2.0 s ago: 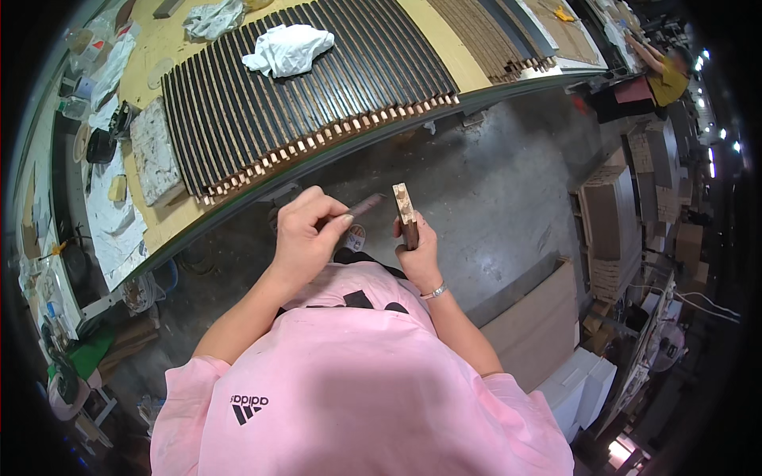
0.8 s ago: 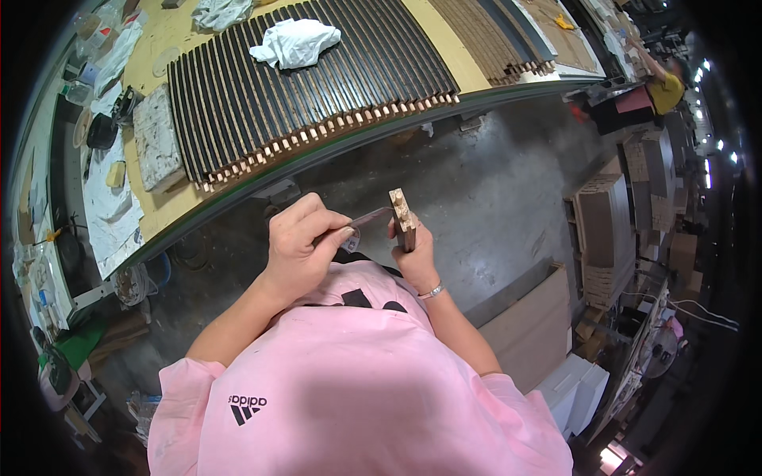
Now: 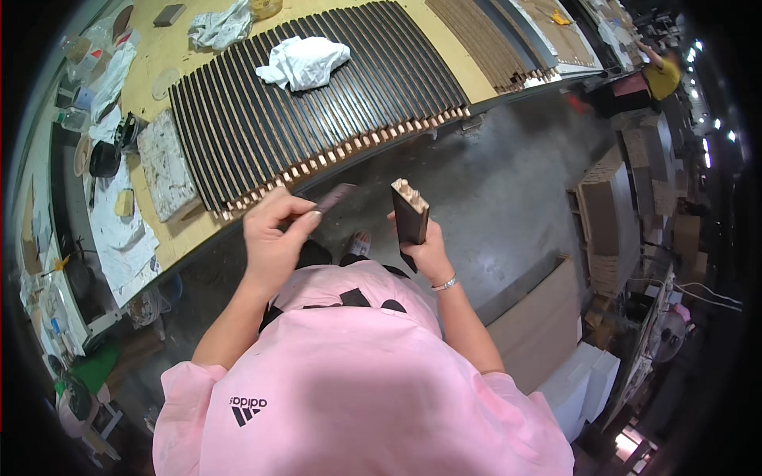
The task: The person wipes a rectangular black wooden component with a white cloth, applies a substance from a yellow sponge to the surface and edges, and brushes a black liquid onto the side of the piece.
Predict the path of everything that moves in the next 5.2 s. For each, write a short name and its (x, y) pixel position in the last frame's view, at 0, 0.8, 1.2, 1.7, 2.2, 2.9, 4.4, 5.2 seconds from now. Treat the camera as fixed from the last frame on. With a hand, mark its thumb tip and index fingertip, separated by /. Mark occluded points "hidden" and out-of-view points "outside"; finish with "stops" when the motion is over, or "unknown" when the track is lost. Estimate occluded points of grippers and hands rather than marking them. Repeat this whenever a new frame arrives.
black wooden board with dowels: (411, 221) (441, 147) (505, 15) (515, 24) stops
flat gray metal blade: (332, 199) (158, 156) stops
crumpled white cloth: (302, 62) (302, 62) (302, 62) (311, 66) (307, 79) (366, 169) (260, 69) (251, 71)
black wooden board with dowels: hidden hidden (435, 51) (435, 51) (457, 52) (422, 24) (348, 99) (330, 101)
left hand: (313, 215)/(310, 212) (159, 167)/(152, 151) (203, 136)/(201, 120) (307, 84)/(298, 52) (315, 87)/(309, 66) (345, 160)/(370, 141) (267, 45)/(259, 20) (280, 62)/(278, 54)
right hand: (406, 247)/(397, 220) (431, 157)/(460, 126) (499, 35)/(511, 18) (452, 42)/(452, 35) (466, 65)/(461, 75) (446, 34)/(399, 37) (402, 109)/(356, 121) (377, 131)/(357, 119)

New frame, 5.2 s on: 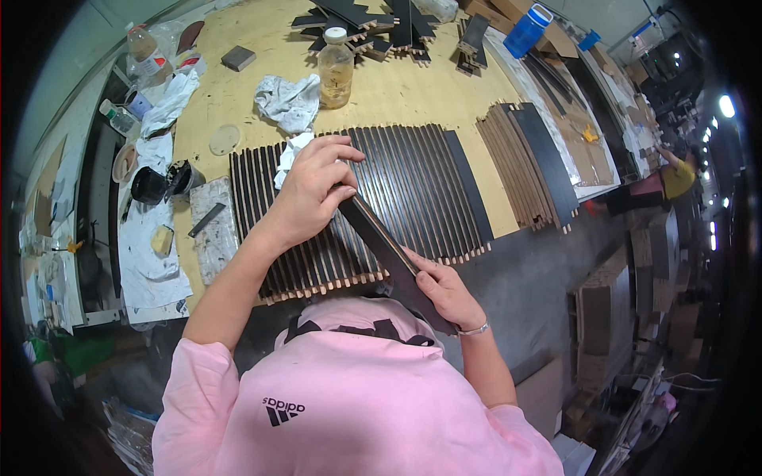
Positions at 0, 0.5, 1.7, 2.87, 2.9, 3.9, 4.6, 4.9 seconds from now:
black wooden board with dowels: (387, 253) (403, 220) (391, 240) (393, 253) (393, 253) (389, 249) (371, 237) (365, 230)
left hand: (348, 194)/(348, 188) (380, 193)/(379, 176) (387, 219)/(391, 206) (392, 230)/(397, 222) (393, 230)/(397, 223) (389, 227)/(393, 218) (373, 205)/(379, 206) (368, 197)/(378, 201)
right hand: (415, 275)/(399, 253) (408, 259)/(409, 227) (449, 210)/(456, 209) (451, 230)/(458, 221) (452, 230)/(459, 221) (456, 233)/(461, 233) (393, 256)/(398, 257) (374, 271)/(379, 271)

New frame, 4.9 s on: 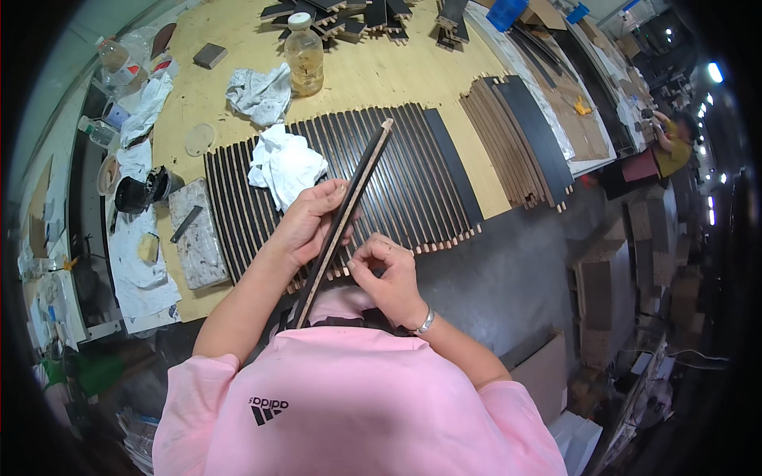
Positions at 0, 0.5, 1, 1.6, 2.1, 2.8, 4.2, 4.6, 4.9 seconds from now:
black wooden board with dowels: (338, 223) (331, 211) (313, 222) (269, 235) (240, 236) (235, 248) (296, 228) stops
left hand: (342, 186)/(353, 189) (330, 174)/(339, 178) (282, 184)/(295, 180) (233, 210)/(239, 204) (170, 239)/(171, 231) (188, 229)/(184, 219) (237, 304)/(233, 302) (240, 305)/(234, 305) (242, 331)/(231, 330)
right hand: (353, 263)/(358, 263) (340, 273)/(346, 276) (343, 265)/(353, 272) (291, 266)/(287, 250) (248, 259)/(241, 256) (248, 251)/(229, 262) (309, 223)/(291, 219) (313, 223)/(286, 217) (311, 224)/(293, 222)

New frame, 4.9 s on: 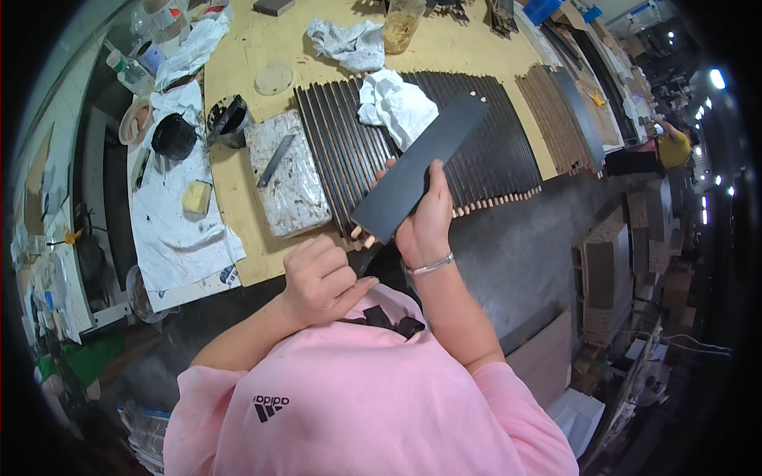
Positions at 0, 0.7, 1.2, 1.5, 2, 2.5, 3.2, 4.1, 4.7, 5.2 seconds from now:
black wooden board with dowels: (420, 167) (382, 197) (405, 212) (403, 213) (426, 204) (414, 205) (411, 211) (407, 225) stops
black-coated spatula: (225, 118) (225, 118) (225, 118) (231, 116) (222, 116) (232, 112) (237, 134) (308, 186) stops
left hand: (363, 276)/(354, 275) (334, 182)/(337, 165) (216, 138)/(216, 131) (230, 125)/(224, 123) (216, 123)/(211, 123) (232, 124)/(226, 125) (217, 142)/(223, 144) (286, 203)/(289, 181) stops
right hand: (437, 163)/(414, 161) (405, 215)/(375, 225) (420, 239)/(401, 231) (401, 250)/(401, 226) (410, 249)/(425, 210) (403, 251)/(416, 214) (404, 258)/(423, 212) (409, 297)/(432, 240) stops

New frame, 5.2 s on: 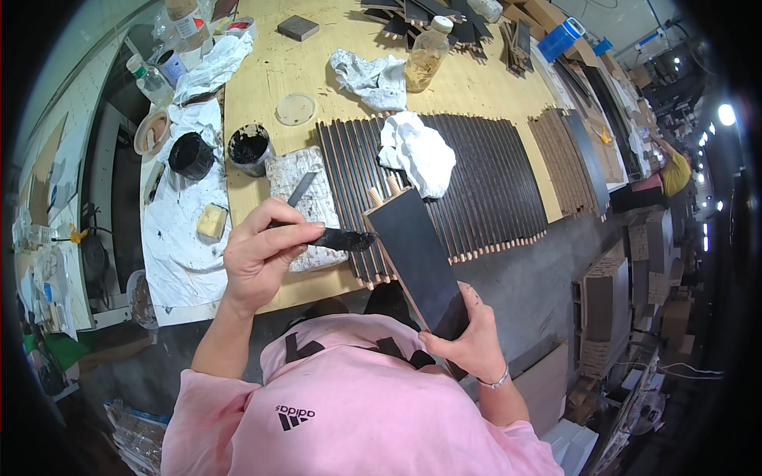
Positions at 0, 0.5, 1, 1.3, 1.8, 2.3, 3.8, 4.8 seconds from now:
black wooden board with dowels: (420, 271) (422, 277) (425, 280) (438, 273) (434, 273) (433, 275) (428, 282) (427, 299)
black-coated spatula: (335, 238) (340, 242) (344, 244) (347, 231) (369, 245) (369, 244) (346, 231) (410, 270)
left hand: (311, 248)/(319, 232) (313, 249)/(324, 232) (317, 248)/(325, 231) (316, 244)/(325, 232) (343, 257)/(345, 258) (344, 258)/(340, 258) (320, 247)/(317, 246) (383, 274)/(385, 270)
right hand: (420, 339)/(447, 285) (423, 343)/(444, 292) (423, 346)/(448, 295) (426, 340)/(451, 295) (424, 337)/(450, 297) (422, 340)/(448, 300) (421, 344)/(446, 302) (436, 319)/(440, 271)

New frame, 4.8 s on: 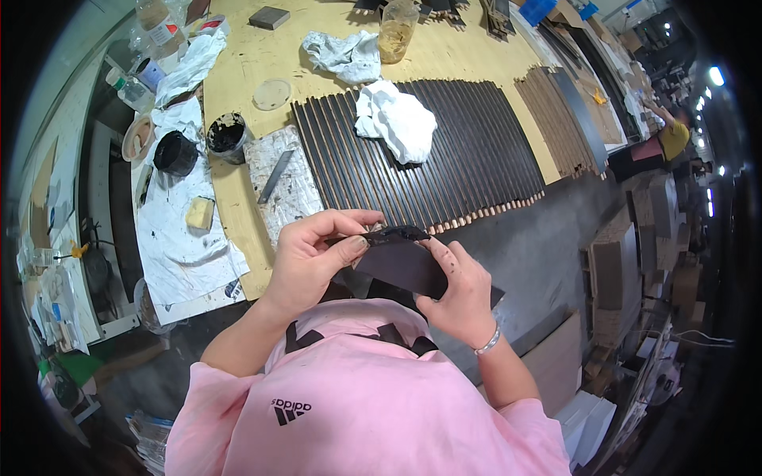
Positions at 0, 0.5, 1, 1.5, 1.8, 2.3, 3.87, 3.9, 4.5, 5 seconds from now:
black wooden board with dowels: (414, 268) (450, 217) (473, 195) (501, 197) (502, 200) (499, 209) (506, 220) (507, 220) (509, 231) (511, 228)
black-coated spatula: (388, 236) (375, 218) (387, 214) (373, 234) (375, 238) (374, 230) (388, 237) (389, 238) (396, 244) (363, 201)
left hand: (362, 243)/(364, 239) (353, 227)/(359, 221) (363, 219)/(369, 218) (349, 236)/(348, 243) (355, 239)/(351, 247) (353, 239)/(348, 247) (368, 245)/(361, 251) (368, 246)/(360, 251) (373, 248)/(367, 255) (334, 206)/(332, 215)
right hand: (429, 290)/(427, 238) (467, 243)/(448, 198) (479, 182)/(466, 155) (517, 182)/(493, 162) (517, 186)/(494, 166) (515, 193)/(493, 174) (520, 205)/(500, 185) (520, 205)/(501, 185) (523, 219)/(506, 195) (524, 217)/(508, 196)

